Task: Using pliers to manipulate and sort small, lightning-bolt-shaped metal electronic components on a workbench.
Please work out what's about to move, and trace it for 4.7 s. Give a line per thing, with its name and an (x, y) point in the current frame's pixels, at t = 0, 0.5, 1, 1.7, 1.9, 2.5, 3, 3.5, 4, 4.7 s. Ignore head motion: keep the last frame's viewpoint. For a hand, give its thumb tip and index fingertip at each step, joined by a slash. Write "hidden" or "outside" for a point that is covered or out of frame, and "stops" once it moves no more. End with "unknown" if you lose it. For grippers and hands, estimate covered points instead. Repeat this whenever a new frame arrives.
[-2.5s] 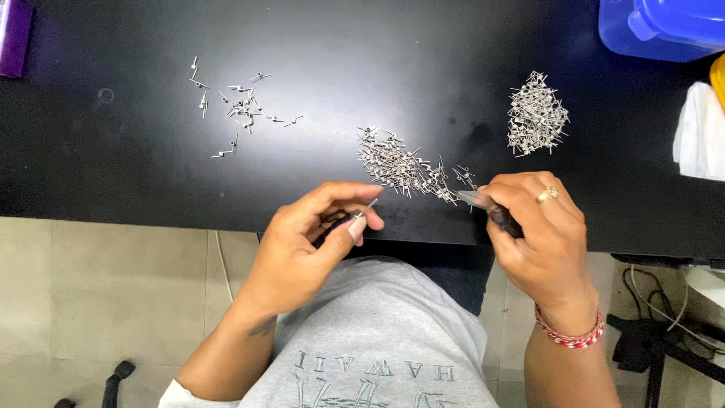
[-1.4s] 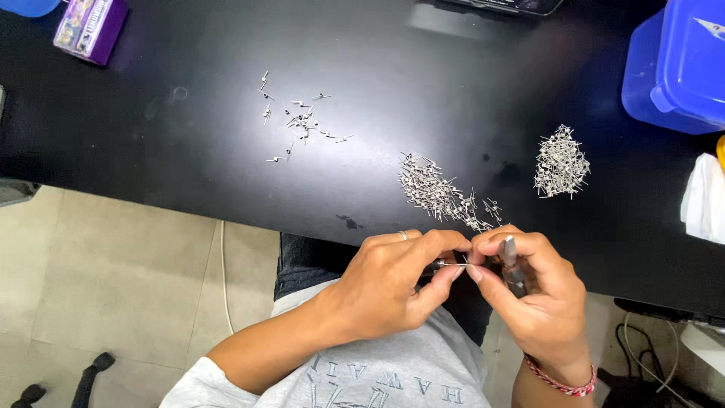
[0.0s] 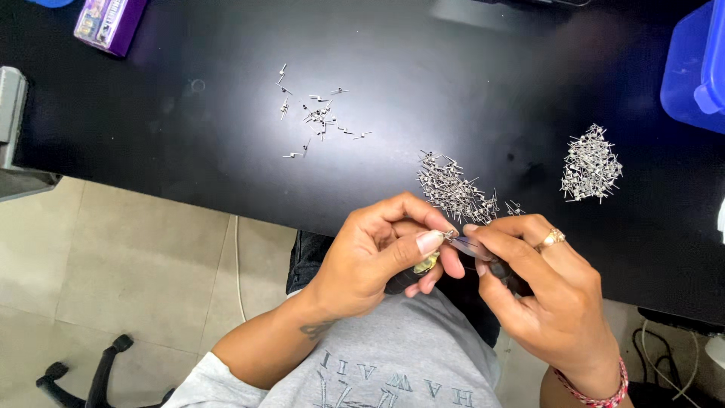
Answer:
black-handled pliers: (492, 261) (490, 264) (483, 269) (481, 279) (486, 277) (490, 276) (567, 254) (526, 239) (549, 276) (517, 280)
black pin vise with brass tip: (415, 271) (405, 244) (399, 256) (390, 253) (400, 268) (408, 270) (292, 195) (333, 198) (436, 271) (429, 271)
small zigzag metal component: (449, 235) (444, 228) (436, 241) (436, 249) (439, 247) (434, 251) hidden hidden hidden hidden
small zigzag metal component: hidden hidden hidden hidden hidden hidden hidden hidden (490, 269) (461, 238)
left hand: (435, 239)/(443, 237) (438, 239)/(444, 219) (427, 258)/(424, 249) (427, 244)/(424, 248) (433, 256)/(429, 250) (419, 251)/(426, 249) (319, 179)/(320, 138) (351, 195)/(355, 178) (477, 273)/(483, 267) (448, 242)/(456, 239)
right hand: (488, 254)/(472, 232) (487, 264)/(478, 241) (481, 269)/(467, 246) (480, 274)/(464, 256) (478, 275)/(467, 251) (486, 270)/(472, 248) (554, 245)/(549, 237) (531, 241)/(523, 231) (501, 273)/(525, 266) (504, 276)/(494, 253)

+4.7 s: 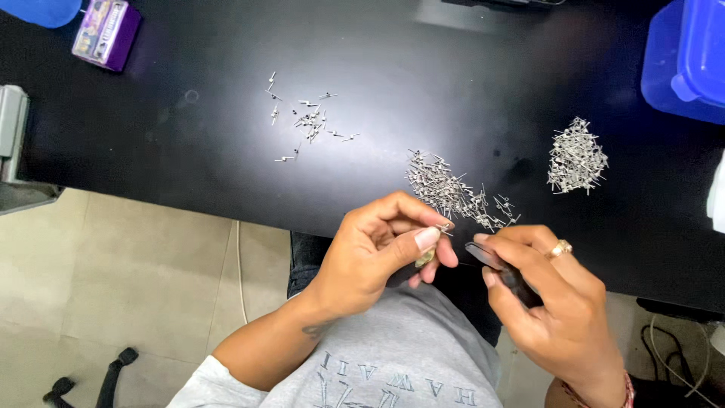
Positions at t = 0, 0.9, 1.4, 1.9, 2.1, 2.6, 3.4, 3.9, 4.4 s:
black-handled pliers: (503, 270) (488, 262) (480, 269) (481, 271) (484, 278) (490, 272) (476, 301) (472, 299) (587, 247)
black pin vise with brass tip: (416, 263) (404, 242) (391, 241) (401, 253) (401, 289) (401, 254) (372, 284) (360, 282) (254, 154)
small zigzag metal component: (445, 230) (441, 227) (436, 237) (434, 240) (437, 251) (430, 245) (408, 302) (405, 295) hidden
left hand: (433, 234)/(440, 231) (435, 237)/(444, 216) (430, 232)/(430, 238) (427, 257)/(416, 253) (430, 263)/(419, 257) (429, 252)/(431, 210) (403, 297)/(408, 288) (398, 286)/(401, 285) (285, 131)/(277, 142)
right hand: (491, 266)/(480, 244) (485, 260)/(472, 236) (476, 267)/(463, 245) (476, 269)/(464, 248) (480, 271)/(460, 252) (490, 269)/(475, 243) (469, 296)/(456, 275) (463, 292)/(443, 269) (565, 238)/(578, 226)

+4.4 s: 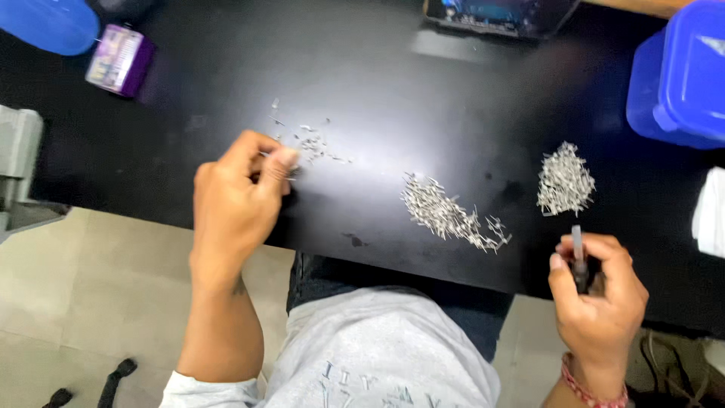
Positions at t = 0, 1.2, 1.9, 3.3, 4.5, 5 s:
black-handled pliers: (580, 264) (535, 239) (539, 281) (489, 275) (479, 290) (488, 290)
black pin vise with brass tip: (261, 175) (396, 241) (437, 275) (412, 284) (398, 271) (398, 271)
small zigzag metal component: hidden (511, 236) (484, 275) (445, 249) (433, 258) (430, 263)
left hand: (290, 153)/(282, 163) (418, 240)/(428, 229) (468, 276)/(474, 272) (433, 256)/(438, 252) (426, 277)/(416, 270) (424, 268)/(428, 247)
right hand: (560, 254)/(572, 244) (533, 238)/(534, 227) (495, 280)/(513, 270) (485, 270)/(463, 246) (474, 285)/(460, 264) (483, 286)/(467, 264)

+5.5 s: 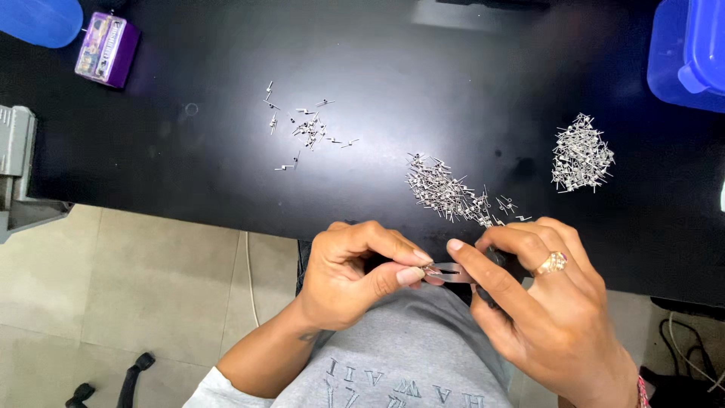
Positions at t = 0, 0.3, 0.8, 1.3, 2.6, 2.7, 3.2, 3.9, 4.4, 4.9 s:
black-handled pliers: (479, 275) (475, 296) (582, 249) (522, 228) (531, 266) (520, 275) (482, 257) (482, 262) (482, 261) (481, 270)
black pin vise with brass tip: (382, 264) (372, 274) (294, 201) (323, 195) (417, 255) (402, 245) (403, 267) (392, 247) (387, 263) (394, 260)
small zigzag metal component: (429, 270) (421, 292) hidden hidden hidden hidden hidden hidden hidden hidden
small zigzag metal component: hidden hidden hidden hidden (458, 245) (444, 231) (433, 228) (434, 228) (434, 232) (433, 247)
left hand: (420, 270)/(418, 264) (416, 288)/(413, 285) (334, 190)/(317, 184) (347, 195)/(344, 175) (443, 250)/(453, 239) (430, 239)/(437, 233) (419, 234)/(426, 231) (428, 240)/(433, 218) (419, 240)/(420, 236) (431, 258)/(416, 242)
right hand: (480, 270)/(455, 248) (470, 289)/(451, 267) (558, 236)/(566, 232) (535, 232)/(516, 222) (501, 266)/(505, 252) (494, 271)/(490, 253) (480, 253)/(461, 228) (477, 267)/(464, 238) (474, 261)/(461, 237) (477, 268)/(460, 244)

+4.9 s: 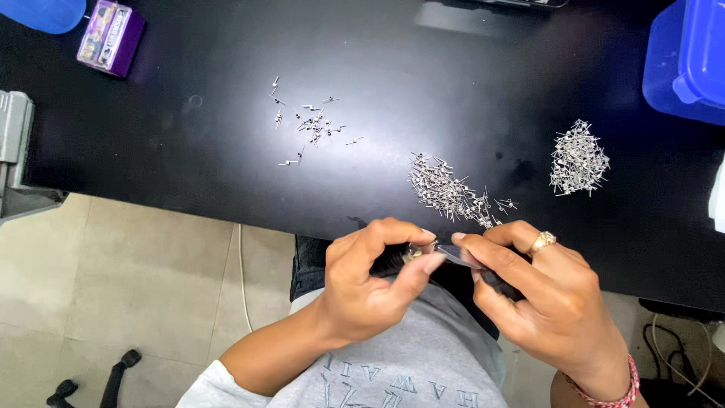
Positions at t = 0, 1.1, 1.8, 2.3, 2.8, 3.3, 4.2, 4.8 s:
black-handled pliers: (481, 269) (486, 276) (474, 281) (464, 304) (565, 245) (529, 229) (528, 257) (512, 268)
black pin vise with brass tip: (399, 257) (387, 248) (372, 268) (355, 289) (258, 185) (343, 206) (425, 258) (414, 257)
small zigzag metal component: (436, 245) (416, 243) (415, 278) (406, 306) hidden hidden hidden hidden
small zigzag metal component: hidden hidden hidden hidden hidden hidden (472, 253) (445, 226)
left hand: (435, 255)/(421, 240) (413, 248)/(415, 228) (409, 279)/(410, 271) (395, 300)/(399, 295) (289, 160)/(267, 145) (359, 211)/(360, 194) (461, 259)/(462, 253) (433, 233)/(437, 226)
right hand: (478, 266)/(462, 243) (481, 271)/(467, 248) (472, 278)/(454, 254) (466, 290)/(442, 276) (547, 237)/(553, 229) (543, 227)/(520, 217) (485, 255)/(502, 248) (492, 265)/(488, 245)

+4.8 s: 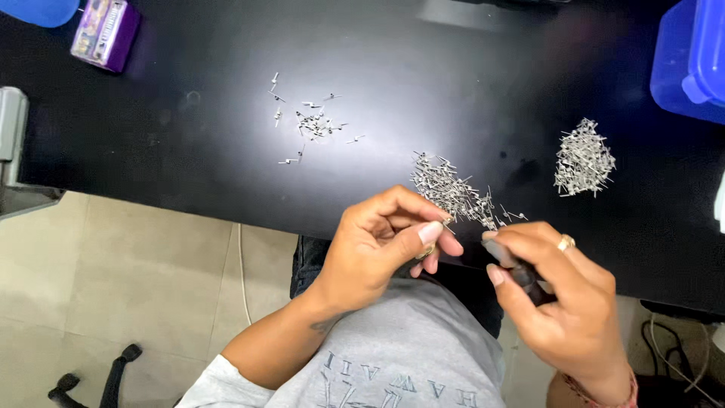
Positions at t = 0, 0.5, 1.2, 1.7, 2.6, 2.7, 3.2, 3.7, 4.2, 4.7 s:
black-handled pliers: (515, 267) (493, 255) (488, 264) (487, 270) (471, 290) (468, 304) (453, 321) (590, 249) (553, 229) (533, 267)
black pin vise with brass tip: (417, 256) (417, 260) (404, 246) (413, 266) (372, 268) (360, 284) (348, 313) (264, 160) (356, 194) (440, 266)
small zigzag metal component: (449, 224) (447, 226) (444, 229) (442, 244) (422, 286) (414, 304) (394, 331) hidden hidden hidden
small zigzag metal component: hidden hidden hidden hidden hidden hidden hidden hidden (529, 215) (477, 264)
left hand: (436, 231)/(440, 225) (436, 236)/(436, 228) (436, 252)/(432, 227) (429, 248)/(434, 244) (415, 284)/(410, 281) (397, 285)/(406, 294) (388, 325)/(393, 314) (297, 138)/(281, 123) (375, 203)/(381, 183) (469, 271)/(473, 253)
right hand: (495, 264)/(491, 244) (484, 251)/(473, 230) (484, 262)/(471, 240) (486, 261)/(470, 246) (471, 280)/(449, 262) (462, 295)/(449, 273) (456, 283)/(432, 288) (574, 238)/(579, 234) (538, 223)/(544, 214) (487, 271)/(502, 259)

